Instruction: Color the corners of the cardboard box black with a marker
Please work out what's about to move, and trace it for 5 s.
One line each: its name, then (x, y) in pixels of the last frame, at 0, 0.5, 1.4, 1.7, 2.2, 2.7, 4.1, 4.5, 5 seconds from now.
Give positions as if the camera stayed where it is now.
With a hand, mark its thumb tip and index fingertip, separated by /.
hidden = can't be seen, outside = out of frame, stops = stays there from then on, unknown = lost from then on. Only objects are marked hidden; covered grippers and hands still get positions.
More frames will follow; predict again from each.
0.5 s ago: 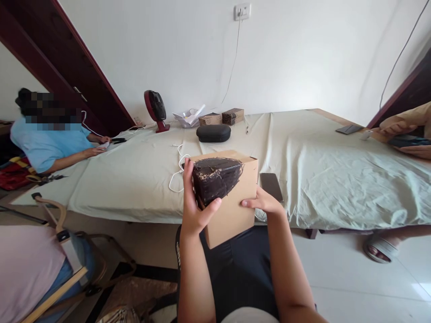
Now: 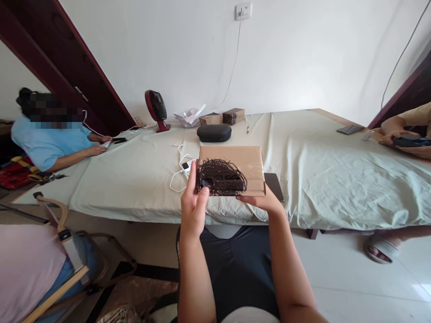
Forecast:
cardboard box with blackened corner: (231, 172) (235, 173) (219, 186) (218, 184) (224, 188) (229, 190) (224, 185) (223, 186) (227, 179)
left hand: (211, 187)/(194, 161) (208, 187)/(200, 162) (217, 188)/(206, 168) (218, 186)/(206, 174) (230, 186)/(221, 165) (220, 186)/(216, 172) (206, 182)/(208, 175) (205, 181)/(202, 183) (220, 187)/(204, 171)

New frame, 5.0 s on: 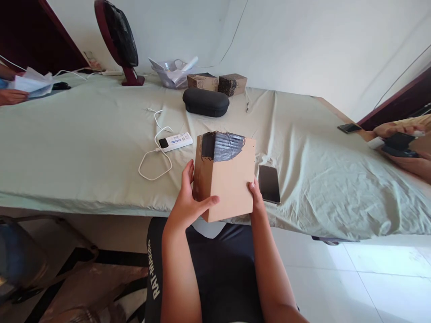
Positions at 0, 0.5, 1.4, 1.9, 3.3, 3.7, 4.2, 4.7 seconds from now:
cardboard box with blackened corner: (225, 175) (223, 173) (214, 173) (209, 163) (208, 163) (208, 169) stops
black marker: hidden hidden hidden hidden (247, 181) (267, 165) (275, 144) (278, 144)
left hand: (218, 192)/(193, 161) (205, 182)/(194, 161) (209, 203)/(179, 160) (210, 195)/(182, 159) (216, 195)/(203, 159) (209, 200)/(198, 168) (205, 201)/(192, 170) (205, 200)/(190, 168)
right hand: (249, 182)/(241, 168) (252, 188)/(237, 165) (245, 173)/(240, 162) (237, 158)/(236, 155) (225, 163)/(223, 161) (234, 152)/(234, 157) (247, 143)/(253, 151) (250, 142)/(258, 153)

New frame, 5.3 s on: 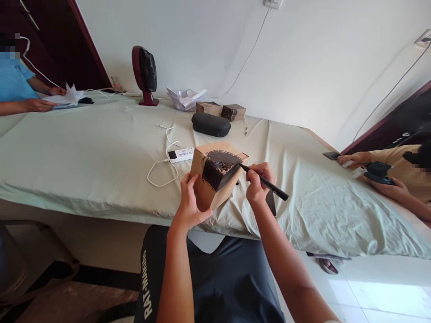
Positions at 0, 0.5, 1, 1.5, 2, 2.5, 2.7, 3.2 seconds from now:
cardboard box with blackened corner: (217, 173) (214, 170) (212, 168) (211, 167) (218, 172) stops
black marker: (265, 182) (241, 197) (246, 218) (242, 181) (260, 239) (265, 244) (267, 246) (253, 219)
black marker cap: (238, 182) (238, 182) (238, 182) (236, 178) (231, 213) (235, 210) (246, 216) (239, 200)
right hand: (250, 170)/(248, 173) (225, 186)/(224, 189) (233, 202)/(225, 201) (238, 183)/(240, 180) (240, 233)/(245, 225) (254, 234)/(249, 225) (254, 225)/(246, 223) (243, 207)/(236, 204)

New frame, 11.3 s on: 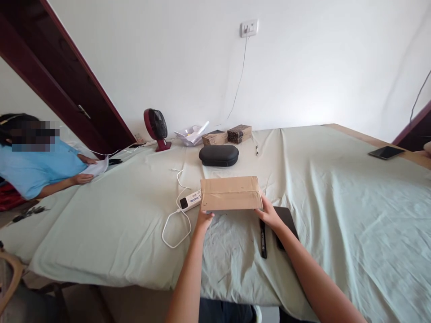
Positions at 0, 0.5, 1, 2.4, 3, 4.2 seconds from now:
right hand: (251, 207)/(252, 187) (251, 207)/(251, 186) (257, 208)/(250, 189) (251, 210)/(254, 185) (269, 194)/(260, 185) (260, 208)/(267, 179)

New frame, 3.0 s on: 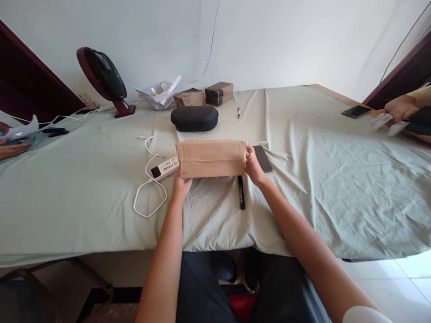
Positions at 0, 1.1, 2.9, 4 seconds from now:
cardboard box with blackened corner: (212, 159) (214, 154) (213, 152) (199, 153)
left hand: (196, 174)/(191, 167) (200, 185)/(199, 171) unknown
right hand: (249, 151)/(240, 144) (238, 165)/(248, 136) (232, 162)/(241, 140) (223, 184)/(229, 149)

